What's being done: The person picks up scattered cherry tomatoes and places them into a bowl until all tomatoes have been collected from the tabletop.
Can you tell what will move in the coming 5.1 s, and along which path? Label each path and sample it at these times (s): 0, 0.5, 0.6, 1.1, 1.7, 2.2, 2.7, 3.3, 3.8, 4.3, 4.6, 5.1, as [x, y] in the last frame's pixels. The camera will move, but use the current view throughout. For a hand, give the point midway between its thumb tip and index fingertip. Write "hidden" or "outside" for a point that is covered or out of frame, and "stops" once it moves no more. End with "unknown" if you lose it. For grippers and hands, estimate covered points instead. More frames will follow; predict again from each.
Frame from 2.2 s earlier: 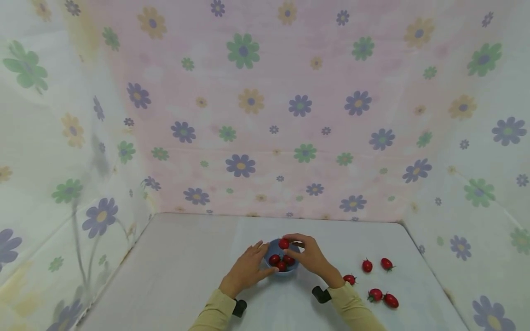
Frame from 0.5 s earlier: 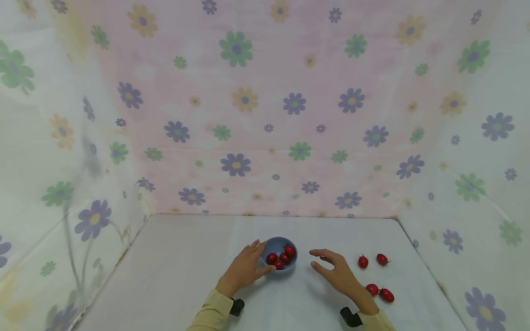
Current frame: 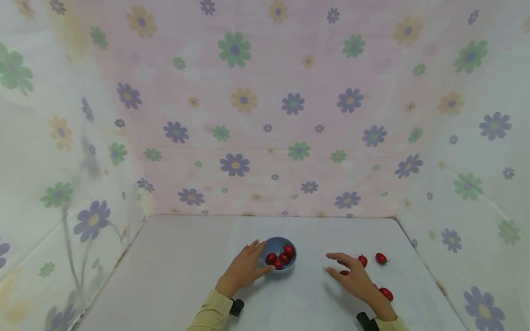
red cherry tomato: [344, 273] [344, 273] [344, 273] [344, 276] [343, 276] [341, 274] [332, 271] [313, 262] [300, 257] [291, 248] [287, 247] [283, 248]
right hand: [321, 262] [333, 268] [333, 271] [336, 278] [336, 277] [334, 276] [325, 271] [306, 261] [293, 257] [284, 249] [280, 248] [276, 248]

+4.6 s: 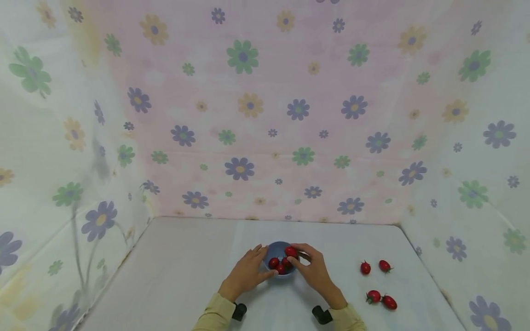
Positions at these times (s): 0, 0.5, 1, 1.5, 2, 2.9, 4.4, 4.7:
red cherry tomato: [290, 251] [286, 252] [287, 261] stops
right hand: [283, 252] [279, 252] [279, 253] [283, 255] [299, 268] [345, 282] [367, 293] [364, 293]

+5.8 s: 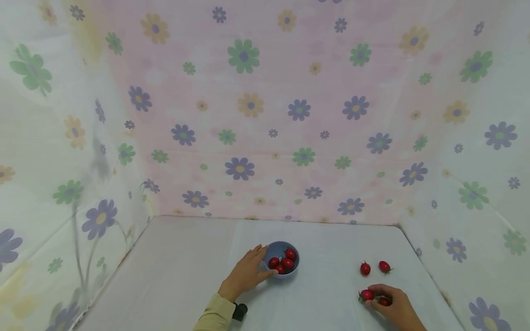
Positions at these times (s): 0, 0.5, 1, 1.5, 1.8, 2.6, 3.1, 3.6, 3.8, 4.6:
red cherry tomato: [367, 295] [359, 290] [331, 275] [314, 261] [307, 256] [291, 253] [284, 250] [281, 253] stops
right hand: [358, 296] [352, 291] [326, 273] [309, 261] [302, 257] [284, 253] [279, 251] [277, 247] [277, 247] [295, 262]

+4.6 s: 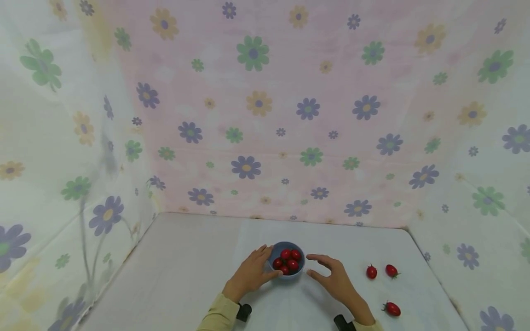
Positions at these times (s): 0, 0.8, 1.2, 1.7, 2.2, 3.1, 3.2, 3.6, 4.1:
red cherry tomato: [393, 309] [393, 308] [393, 308] [390, 309] [388, 309] [370, 300] [364, 299] [343, 289] [327, 279]
right hand: [301, 263] [362, 299] [385, 309] [380, 311] [378, 311] [360, 301] [355, 299] [335, 291] [320, 280]

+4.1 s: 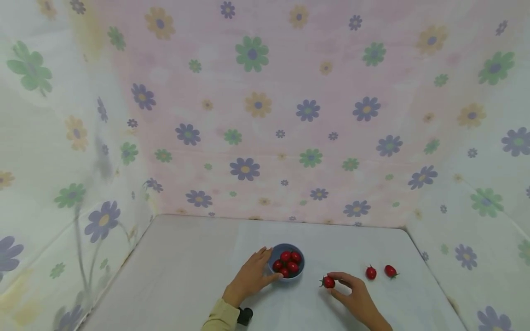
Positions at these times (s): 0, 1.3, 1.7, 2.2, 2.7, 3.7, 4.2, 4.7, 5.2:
red cherry tomato: [328, 282] [298, 257] [293, 255] [289, 256] [286, 259] hidden hidden hidden hidden
right hand: [320, 282] [292, 257] [286, 255] [283, 257] [282, 256] [304, 267] [343, 277] [376, 282] [374, 283]

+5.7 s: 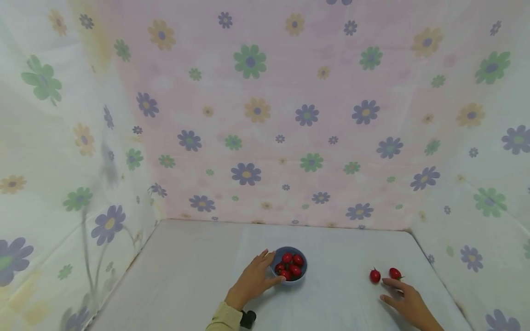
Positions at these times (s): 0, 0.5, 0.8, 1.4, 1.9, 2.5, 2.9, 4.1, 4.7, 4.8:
red cherry tomato: [375, 276] [375, 276] [374, 276] [366, 273] [360, 271] [344, 270] [322, 264] [285, 262] stops
right hand: [373, 289] [370, 283] [370, 280] [360, 274] [354, 272] [337, 270] [317, 265] [278, 262] stops

